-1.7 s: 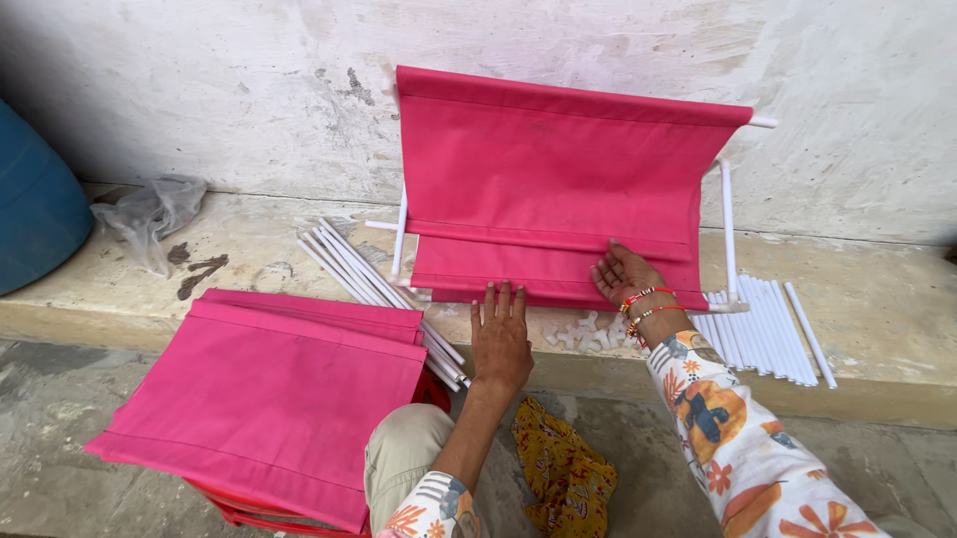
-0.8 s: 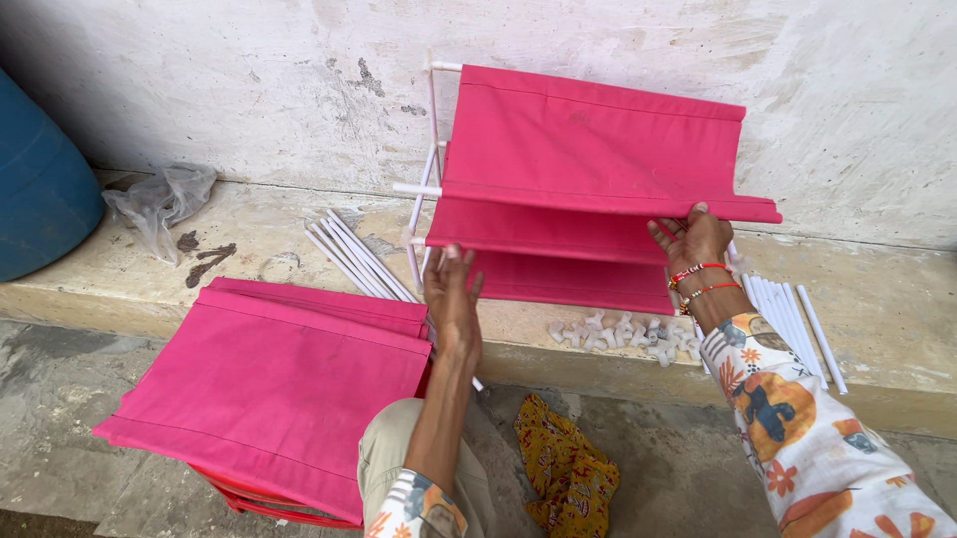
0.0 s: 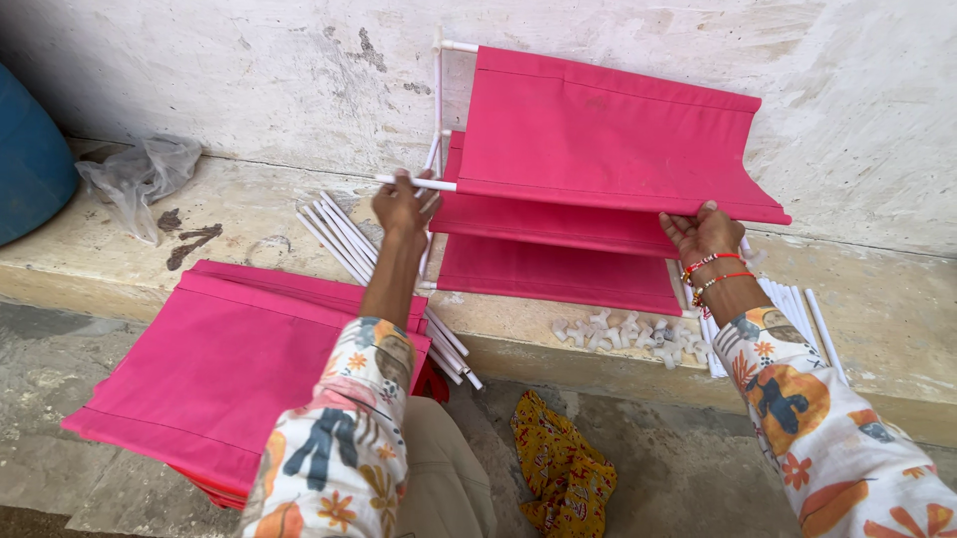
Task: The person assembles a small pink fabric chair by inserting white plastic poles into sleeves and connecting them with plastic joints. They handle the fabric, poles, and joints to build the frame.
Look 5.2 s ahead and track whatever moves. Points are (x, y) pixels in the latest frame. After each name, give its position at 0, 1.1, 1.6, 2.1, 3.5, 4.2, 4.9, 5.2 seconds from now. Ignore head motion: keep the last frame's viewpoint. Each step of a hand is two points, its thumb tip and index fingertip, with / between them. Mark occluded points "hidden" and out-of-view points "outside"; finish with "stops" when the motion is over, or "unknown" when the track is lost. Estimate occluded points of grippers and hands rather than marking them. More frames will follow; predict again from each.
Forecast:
pink fabric rack with white pole frame: (568, 232) (563, 238) (570, 244) (570, 244) (574, 238) (577, 237) (585, 244) (582, 257)
pink fabric panel: (610, 138) (616, 143) (616, 143) (616, 143) (616, 143) (613, 142) (626, 146) (633, 160)
long white pole: (561, 197) (162, 178) (408, 279) (421, 286) (408, 281) stops
long white pole: (601, 75) (601, 75) (601, 75) (601, 75) (601, 75) (615, 73) (639, 62) (629, 79)
pink fabric panel: (553, 221) (563, 228) (572, 232) (572, 232) (574, 224) (574, 232) (578, 244) (570, 263)
left hand: (401, 173)/(411, 176) (92, 159)/(116, 145) (364, 237)/(371, 225) (401, 284)/(366, 266) (422, 271)/(404, 263) (429, 199)/(415, 216) (417, 201)/(415, 217) (414, 216)/(407, 226)
right hand: (701, 208)/(700, 205) (708, 233)/(731, 236) (500, 367)/(490, 374) (487, 367)/(489, 366) (617, 228)/(612, 244) (747, 251)/(742, 256) (757, 266)/(747, 262) (751, 288)/(742, 281)

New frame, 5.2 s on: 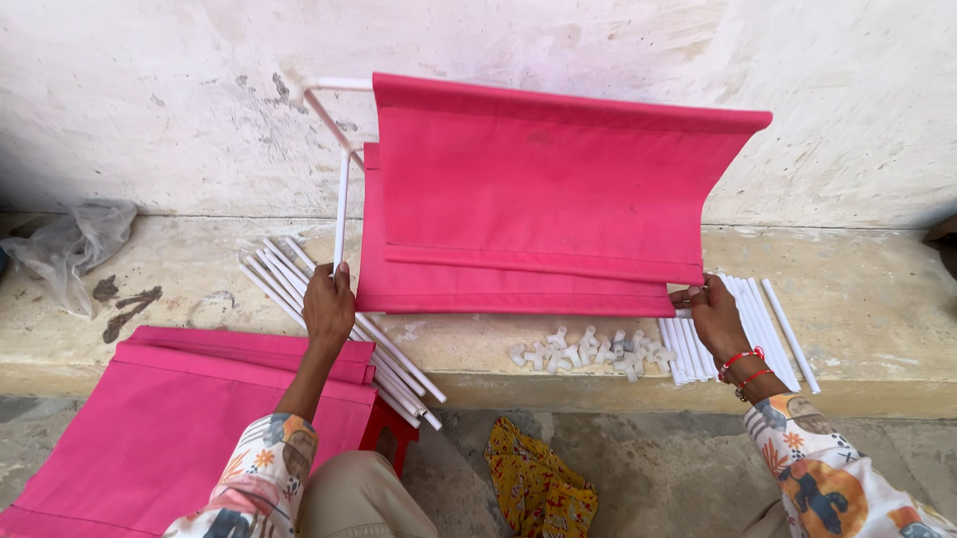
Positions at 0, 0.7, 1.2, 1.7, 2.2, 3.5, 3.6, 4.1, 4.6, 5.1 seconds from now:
pink fabric rack with white pole frame: (511, 284) (501, 307) (472, 315) (454, 312) (468, 316) (494, 261) stops
pink fabric panel: (550, 179) (543, 226) (555, 248) (544, 239) (557, 229) (814, 308) (808, 343) (698, 328) (234, 259) (200, 439)
long white pole: (531, 102) (534, 154) (521, 180) (514, 180) (519, 164) (786, 317) (780, 382) (653, 425) (141, 475) outside
pink fabric panel: (511, 287) (494, 235) stops
left hand: (343, 263)/(339, 273) (266, 121)/(269, 118) (255, 168)/(267, 153) (260, 172)/(277, 164) (260, 168)/(277, 159) (534, 308)/(544, 314) (568, 367)/(593, 401) (622, 499)/(611, 434) (237, 430)/(276, 389) (221, 520)/(256, 503)
right hand: (692, 288)/(684, 281) (692, 304)/(729, 269) (292, 173)/(293, 148) (307, 181)/(295, 173) (326, 168)/(320, 164) (570, 367)/(531, 381) (548, 444)/(531, 448) outside (477, 480)/(432, 488) (415, 525)/(392, 504)

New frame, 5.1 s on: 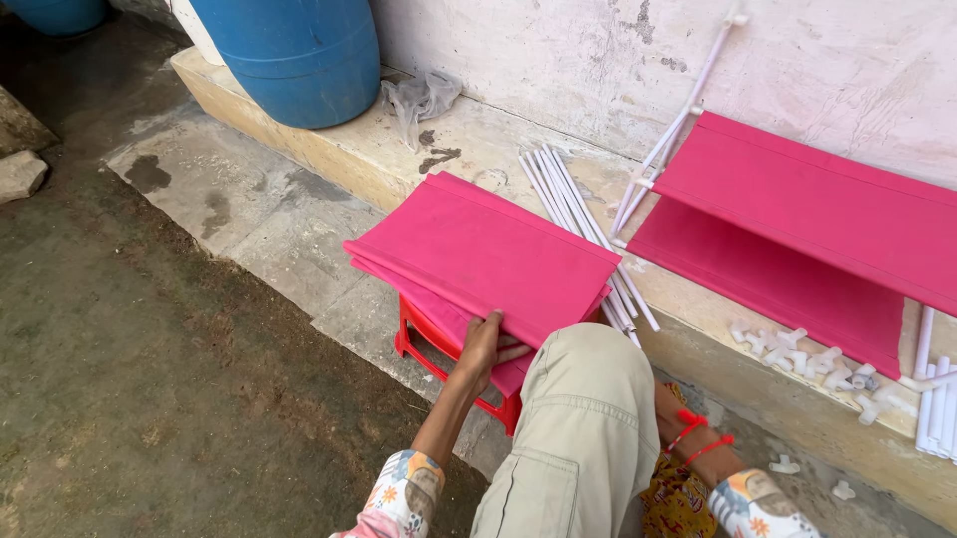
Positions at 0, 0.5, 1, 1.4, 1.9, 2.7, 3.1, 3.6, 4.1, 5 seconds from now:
long white pole: (531, 336) (644, 422) (621, 303) (606, 224) (620, 222) (620, 222) (620, 222) (620, 222) (620, 222) hidden
white plastic joint: outside outside outside outside outside outside (764, 530) (937, 445) (942, 395) outside
white plastic joint: (843, 490) (843, 490) (843, 490) (843, 490) (843, 490) (843, 490) (843, 490) (843, 490) (843, 490) (869, 494)
left hand: (499, 308)/(515, 314) (490, 321)/(498, 328) (476, 346)/(472, 334) (459, 372)/(441, 360) (435, 361)/(424, 334) (836, 477)/(841, 471) (782, 426)/(792, 416) (792, 424)/(807, 417) (791, 423)/(803, 416) (799, 416)/(808, 409)
right hand: (623, 399)/(607, 376) (721, 489)/(704, 466) unknown

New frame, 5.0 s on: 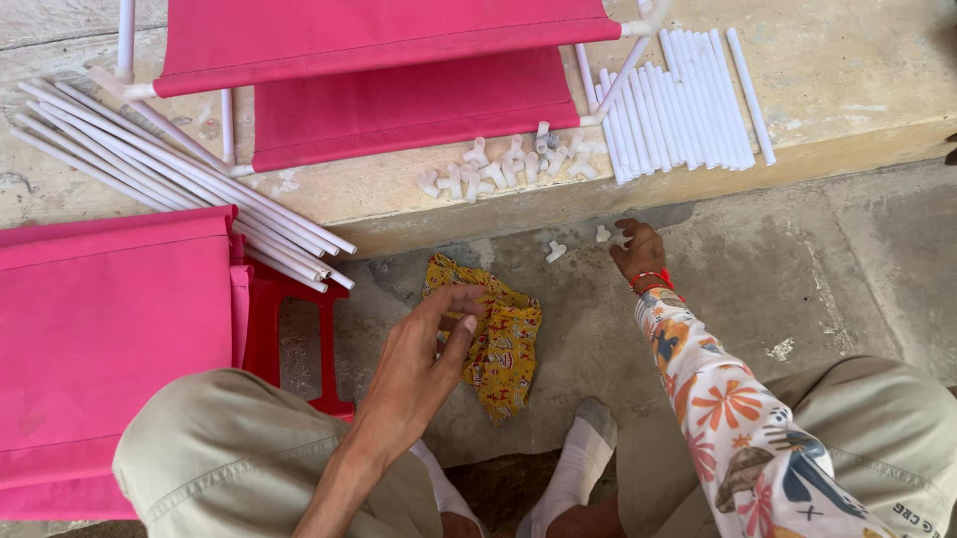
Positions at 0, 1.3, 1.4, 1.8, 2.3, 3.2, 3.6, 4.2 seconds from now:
white plastic joint: (555, 251) (542, 285) (504, 264) (522, 287) (561, 266) (418, 174) hidden hidden
left hand: (469, 321)/(480, 295) (461, 322)/(473, 296) (463, 321)/(474, 292) (456, 319)/(466, 290) (448, 317)/(458, 292) (448, 298)/(456, 274) (449, 311)/(459, 283) (493, 278)/(500, 255)
right hand: (612, 248)/(620, 225) (553, 292)/(550, 279) (529, 270)/(520, 255) (523, 166)/(525, 153) (576, 274)/(570, 254) (459, 172)/(453, 158) (542, 137)/(537, 121) (650, 76)/(661, 60)

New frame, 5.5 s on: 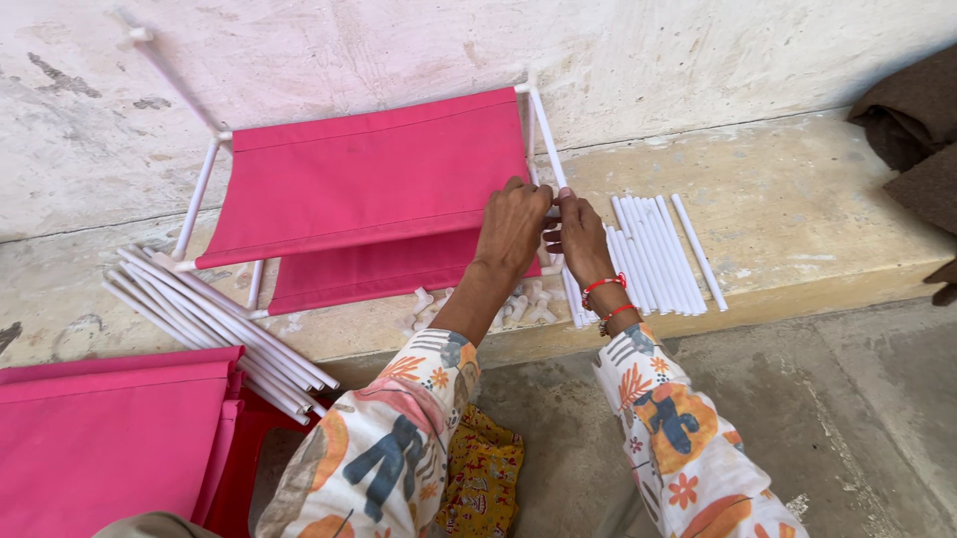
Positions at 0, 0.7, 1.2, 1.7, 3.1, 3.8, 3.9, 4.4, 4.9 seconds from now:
pink fabric rack with white pole frame: (381, 206) (354, 199) (371, 198) (368, 193) (374, 200) (377, 198) (377, 196) (375, 200) (370, 210)
pink fabric panel: (374, 172) (342, 170) (360, 170) (362, 163) (368, 166) (375, 166) (376, 166) (371, 167) (365, 180)
left hand: (531, 215)/(539, 203) (515, 206)/(517, 204) (532, 217)/(537, 202) (540, 194)/(538, 195) (556, 202)/(553, 192) (557, 200)/(554, 187) (557, 200)/(554, 189) (548, 205)/(550, 192) (362, 212)/(365, 193)
right hand: (568, 189)/(551, 207) (573, 189)/(551, 206) (579, 184)/(557, 201) (578, 184)/(556, 201) (577, 189)/(554, 204) (578, 189)/(555, 206) (578, 190)/(555, 206) (577, 188)/(558, 205) (575, 179)/(594, 173)

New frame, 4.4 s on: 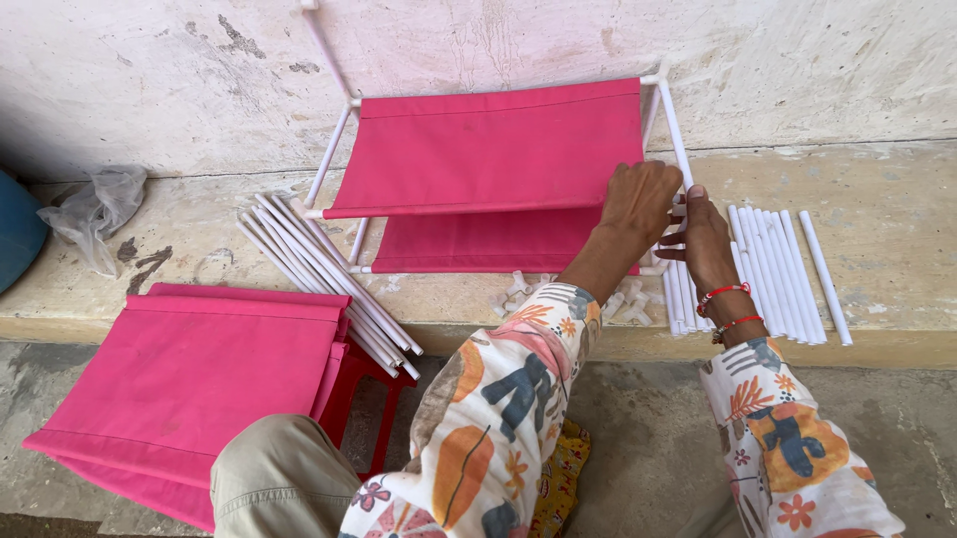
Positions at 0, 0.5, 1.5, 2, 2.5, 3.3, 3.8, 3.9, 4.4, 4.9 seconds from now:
pink fabric rack with white pole frame: (490, 179) (488, 187) (467, 176) (464, 173) (478, 195) stops
pink fabric panel: (490, 148) (489, 159) (465, 159) (446, 143) (431, 169) (398, 176) stops
left hand: (663, 202)/(668, 189) (481, 188)/(487, 171) (317, 206)/(312, 215) (303, 206)/(300, 218) (311, 208)/(307, 217) (315, 211)/(316, 225) (313, 208)/(309, 229) (312, 208)/(308, 228) (314, 209)/(309, 230) (318, 208)/(315, 219)
right hand: (701, 187)/(673, 203) (703, 176)/(724, 173) (339, 221)/(351, 211) (362, 214)/(373, 206) (362, 251)/(354, 234) (366, 275)/(366, 266) (375, 272)/(367, 267) stops

